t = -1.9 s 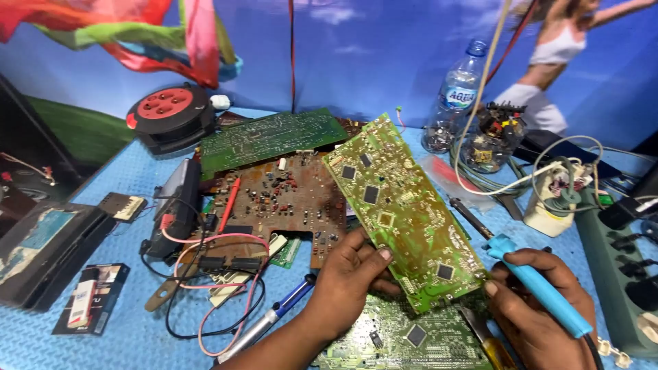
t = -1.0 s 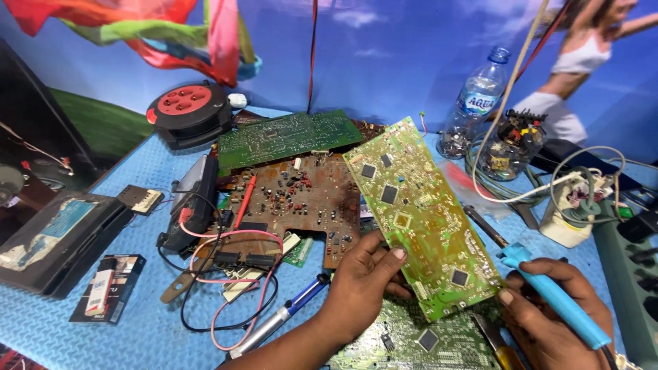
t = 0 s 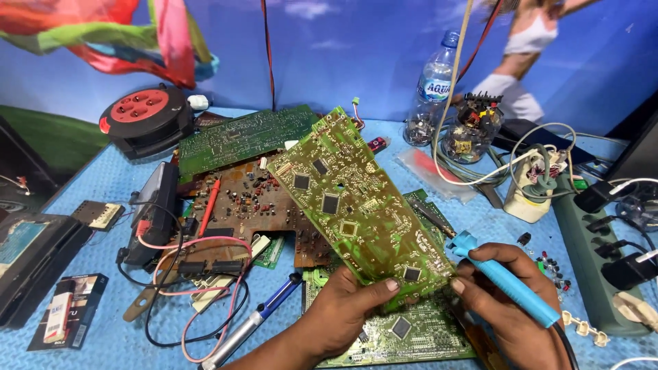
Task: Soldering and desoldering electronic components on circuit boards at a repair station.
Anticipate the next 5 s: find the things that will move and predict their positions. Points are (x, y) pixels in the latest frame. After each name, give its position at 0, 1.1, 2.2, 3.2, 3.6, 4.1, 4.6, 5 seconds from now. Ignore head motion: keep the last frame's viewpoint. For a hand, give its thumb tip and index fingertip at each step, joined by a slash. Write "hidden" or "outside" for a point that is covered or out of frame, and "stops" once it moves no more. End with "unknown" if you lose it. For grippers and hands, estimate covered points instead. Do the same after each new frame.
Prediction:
long yellow-green circuit board: (360, 209) (356, 225) (311, 193) (311, 192) (278, 185) (151, 199) hidden hidden
blue-handled soldering iron: (472, 252) (467, 253) (500, 268) (500, 276) (525, 260) (575, 292) outside outside
left hand: (399, 284)/(409, 262) (403, 292)/(422, 274) (363, 240)/(377, 237) (365, 243)/(377, 244) (347, 231)/(353, 222) (246, 239)/(258, 221) outside unknown
right hand: (457, 285)/(471, 256) (453, 286)/(466, 255) (513, 273)/(513, 254) (522, 280)/(513, 268) (544, 264)/(538, 255) outside/(589, 275) outside outside

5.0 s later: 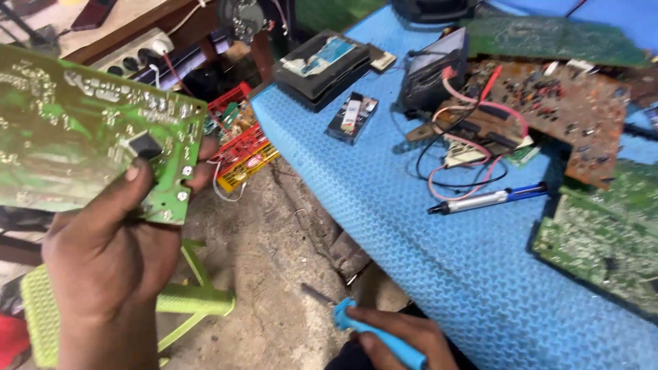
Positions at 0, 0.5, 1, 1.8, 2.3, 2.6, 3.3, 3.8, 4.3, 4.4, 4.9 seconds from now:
long yellow-green circuit board: (51, 132) (307, 76) outside outside outside outside outside outside outside stops
blue-handled soldering iron: (351, 318) outside outside outside outside outside outside outside outside outside outside
left hand: (141, 167)/(176, 150) (353, 135)/(368, 120) outside outside outside outside outside outside outside stops
right hand: (363, 336)/(351, 307) outside outside outside outside outside outside outside outside outside outside

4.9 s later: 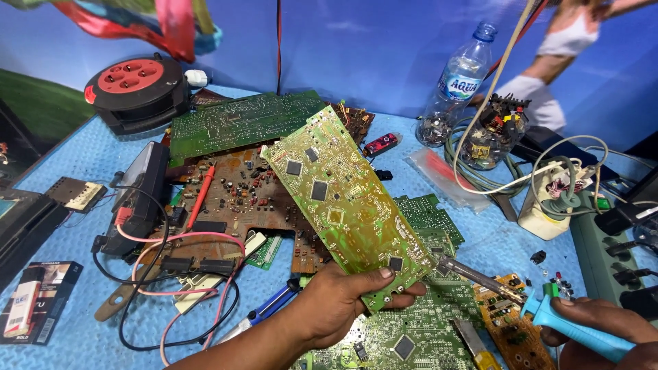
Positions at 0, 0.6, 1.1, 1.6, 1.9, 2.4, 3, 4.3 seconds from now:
long yellow-green circuit board: (349, 209) (357, 216) (370, 228) (373, 229) (373, 228) (379, 233) (383, 235) (384, 238)
blue-handled soldering iron: (543, 311) (538, 310) (531, 290) (526, 292) (525, 290) (512, 291) (502, 280) (490, 280)
left hand: (391, 269)/(403, 267) (397, 281)/(411, 281) (401, 300)/(406, 269) (401, 302)/(410, 278) (402, 302)/(410, 272) (408, 308)/(414, 278) (407, 314)/(417, 284) (410, 315)/(415, 275)
right hand: (617, 330)/(564, 295) (581, 345)/(562, 301) (570, 322)/(551, 286) (558, 319)/(541, 287) (554, 316)/(537, 284) (530, 311)/(513, 284) (488, 319)/(490, 291) (460, 336)/(478, 295)

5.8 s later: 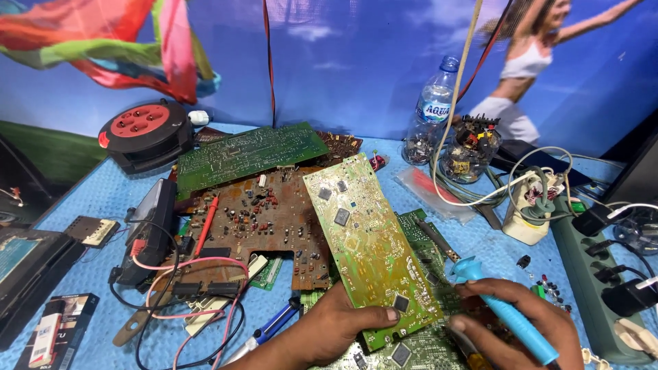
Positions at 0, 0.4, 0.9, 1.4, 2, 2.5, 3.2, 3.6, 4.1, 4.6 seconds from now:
long yellow-green circuit board: (371, 250) (377, 257) (383, 271) (389, 268) stops
blue-handled soldering iron: (472, 275) (466, 274) (472, 265) stops
left hand: (395, 313)/(403, 286) (403, 324)/(409, 288) (377, 272)/(367, 348) (356, 257)/(389, 297) (354, 259)/(390, 255) (361, 262)/(380, 253) (363, 282)/(392, 248) (365, 281)/(393, 252) stops
right hand: (454, 324)/(464, 290) (451, 326)/(464, 283) (461, 317)/(475, 272) (456, 315)/(469, 271) (453, 314)/(465, 268) stops

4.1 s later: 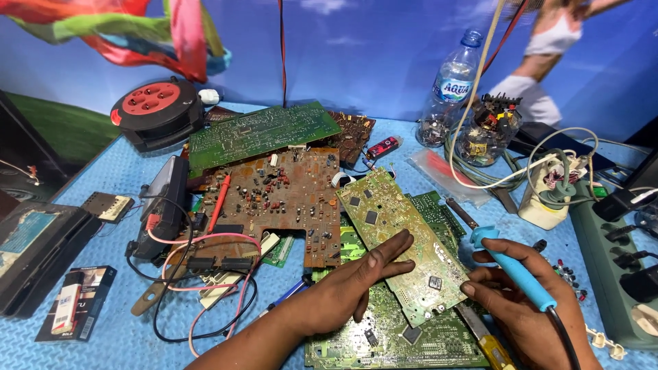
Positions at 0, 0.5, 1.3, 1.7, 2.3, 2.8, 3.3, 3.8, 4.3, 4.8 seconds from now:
long yellow-green circuit board: (403, 245) (402, 244) (404, 244) (405, 246) (408, 235) (372, 232) (373, 233) (373, 233) (355, 217) (355, 215)
blue-handled soldering iron: (488, 243) (487, 241) (490, 242) (489, 243) (494, 239) (490, 247) (483, 248) (484, 244) (535, 285) (541, 294)
left hand: (381, 253)/(410, 232) (379, 252)/(410, 232) (345, 260)/(396, 213) (389, 266)/(374, 274) (392, 269)/(365, 241) (396, 289)/(379, 297) (406, 307)/(420, 285) (409, 302)/(414, 299) (391, 277)/(392, 274) (391, 277)/(393, 265)
right hand: (469, 290)/(481, 244) (469, 290)/(480, 244) (469, 290)/(483, 244) (471, 294)/(483, 246) (482, 294)/(498, 243) (469, 307)/(491, 256) (457, 306)/(483, 253) (456, 300)/(482, 251) (565, 297)/(548, 273) (574, 306)/(553, 282)

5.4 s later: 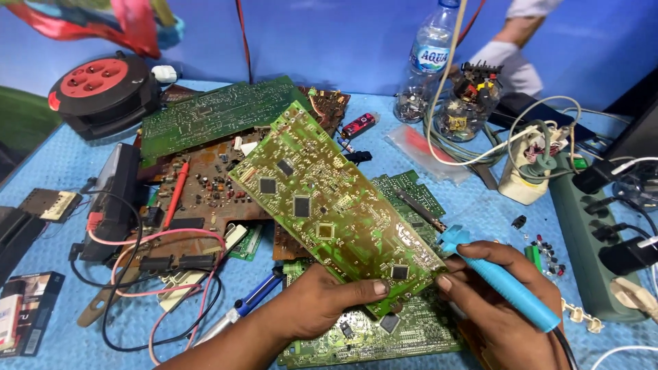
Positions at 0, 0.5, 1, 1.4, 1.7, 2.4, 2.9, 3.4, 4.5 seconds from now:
long yellow-green circuit board: (338, 211) (339, 209) (339, 210) (339, 210) (340, 210) (341, 210) (342, 209) (336, 206) (326, 205)
blue-handled soldering iron: (460, 246) (459, 243) (458, 244) (458, 243) (456, 243) (457, 244) (457, 244) (483, 240) (524, 276)
left hand: (384, 289)/(325, 298) (384, 285)/(402, 281) (384, 289)/(403, 285) (384, 289)/(401, 291) (381, 285)/(398, 273) (385, 286)/(403, 276) (382, 283)/(397, 265) (379, 276)/(390, 259) (374, 265)/(384, 247)
right hand: (442, 281)/(460, 251) (440, 283)/(459, 251) (438, 284)/(456, 250) (437, 283)/(455, 250) (436, 283)/(454, 250) (436, 284)/(455, 250) (436, 284)/(455, 249) (480, 269)/(485, 242) (564, 270)/(541, 262)

